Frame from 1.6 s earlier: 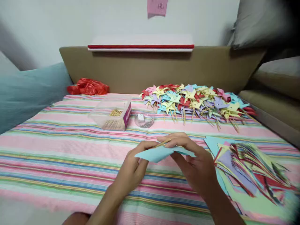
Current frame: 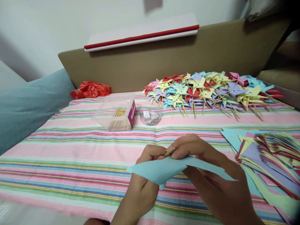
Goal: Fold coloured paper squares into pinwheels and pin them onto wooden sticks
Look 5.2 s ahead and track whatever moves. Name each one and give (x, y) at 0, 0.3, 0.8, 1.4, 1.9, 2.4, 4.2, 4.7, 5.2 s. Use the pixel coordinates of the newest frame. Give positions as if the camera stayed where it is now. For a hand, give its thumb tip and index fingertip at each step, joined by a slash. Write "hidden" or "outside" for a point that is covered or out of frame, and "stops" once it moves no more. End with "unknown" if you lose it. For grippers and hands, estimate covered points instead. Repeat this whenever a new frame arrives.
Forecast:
light blue paper pinwheel: (170, 167) (169, 171) (170, 171) (171, 175) (170, 174) (171, 184) (181, 188) (174, 190) (188, 182)
left hand: (162, 159)/(168, 160) (160, 159)/(165, 162) (160, 157)/(167, 163) (158, 159)/(163, 166) (157, 158)/(161, 169) (156, 166)/(160, 173) (158, 178)/(162, 182) (157, 182)/(162, 184) (154, 170)/(159, 177)
right hand: (180, 160)/(174, 161) (179, 162)/(173, 163) (176, 161)/(171, 162) (174, 165)/(173, 167) (173, 162)/(171, 167) (170, 171)/(171, 176) unknown

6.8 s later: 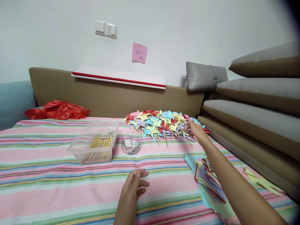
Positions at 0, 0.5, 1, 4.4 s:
left hand: (139, 169)/(144, 171) (150, 172)/(148, 173) (153, 174)/(152, 176) unknown
right hand: (189, 121)/(186, 127) (223, 165)/(221, 161) (222, 165)/(220, 162) (205, 171)/(192, 166)

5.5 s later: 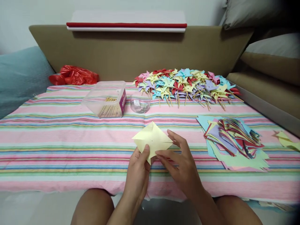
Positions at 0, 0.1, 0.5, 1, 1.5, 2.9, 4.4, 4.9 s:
pale yellow pinwheel paper: (152, 141) (151, 140) (156, 141) (157, 140) (164, 150) (147, 110) (163, 120) (168, 127)
left hand: (150, 143)/(148, 133) (148, 142)/(149, 133) (162, 149)/(160, 139) (159, 147)/(158, 140) (165, 152)/(156, 136) (148, 113)/(145, 119) (164, 124)/(160, 129) (167, 131)/(158, 117)
right hand: (161, 155)/(157, 153) (163, 152)/(159, 152) (165, 149)/(164, 151) (173, 144)/(176, 143) (167, 149)/(173, 133) (159, 123)/(154, 121) (166, 127)/(172, 129) (176, 126)/(169, 125)

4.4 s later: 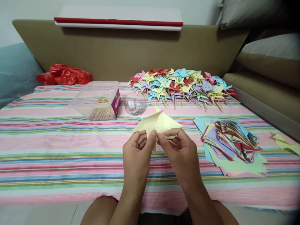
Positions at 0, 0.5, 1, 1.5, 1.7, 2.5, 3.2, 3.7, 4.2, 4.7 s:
pale yellow pinwheel paper: (157, 126) (162, 133) (165, 137) (167, 131) (164, 131) (145, 127) (158, 132) (156, 131) (159, 131) (161, 137)
left hand: (157, 131)/(154, 135) (161, 138)/(152, 122) (161, 141)/(156, 122) (164, 135)/(163, 134) (159, 133)/(159, 138) (145, 129)/(145, 132) (158, 134)/(157, 140) (158, 133)/(154, 143) (160, 134)/(155, 144) (159, 138)/(154, 149)
right hand: (160, 134)/(167, 136) (171, 133)/(164, 131) (163, 139)/(161, 133) (166, 131)/(162, 126) (161, 133)/(158, 128) (156, 143)/(153, 143) (163, 135)/(162, 137) (162, 137)/(162, 139) (162, 136)/(163, 139) (161, 140)/(160, 135)

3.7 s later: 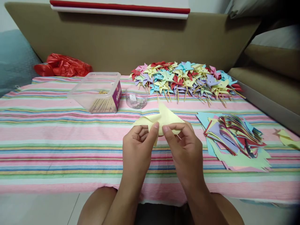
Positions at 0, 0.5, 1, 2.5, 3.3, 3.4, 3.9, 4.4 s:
pale yellow pinwheel paper: (160, 122) (163, 122) (165, 128) (147, 121) (156, 120) (159, 119) (163, 120) (161, 120)
left hand: (162, 124)/(157, 134) (163, 125)/(158, 135) (162, 129)/(156, 140) (148, 118)/(148, 120) (157, 121)/(157, 126) (159, 122)/(159, 127) (163, 125)/(162, 134) (163, 124)/(159, 135)
right hand: (165, 127)/(166, 130) (166, 127)/(166, 130) (164, 131)/(163, 126) (161, 136)/(162, 120) (165, 127)/(164, 130) (166, 127)/(164, 130) (168, 126)/(167, 129) (165, 128)/(165, 130)

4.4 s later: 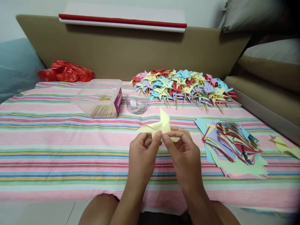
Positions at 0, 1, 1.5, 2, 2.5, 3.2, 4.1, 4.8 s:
pale yellow pinwheel paper: (161, 128) (130, 124) (134, 127) (129, 126) (127, 116) (156, 115) (164, 119) (168, 122)
small metal pin: hidden hidden hidden hidden hidden (161, 125) (164, 128) (167, 129)
left hand: (163, 131)/(159, 142) (126, 123)/(134, 134) (126, 123)/(138, 131) (124, 122)/(133, 130) (124, 116)/(129, 121) (157, 119)/(155, 127) (163, 124)/(161, 132) (165, 127)/(166, 132)
right hand: (165, 135)/(165, 136) (135, 101)/(136, 100) (137, 107)/(138, 103) (135, 108)/(135, 104) (156, 110)/(156, 109) (166, 126)/(162, 128) (170, 128)/(166, 130) (171, 129)/(168, 131)

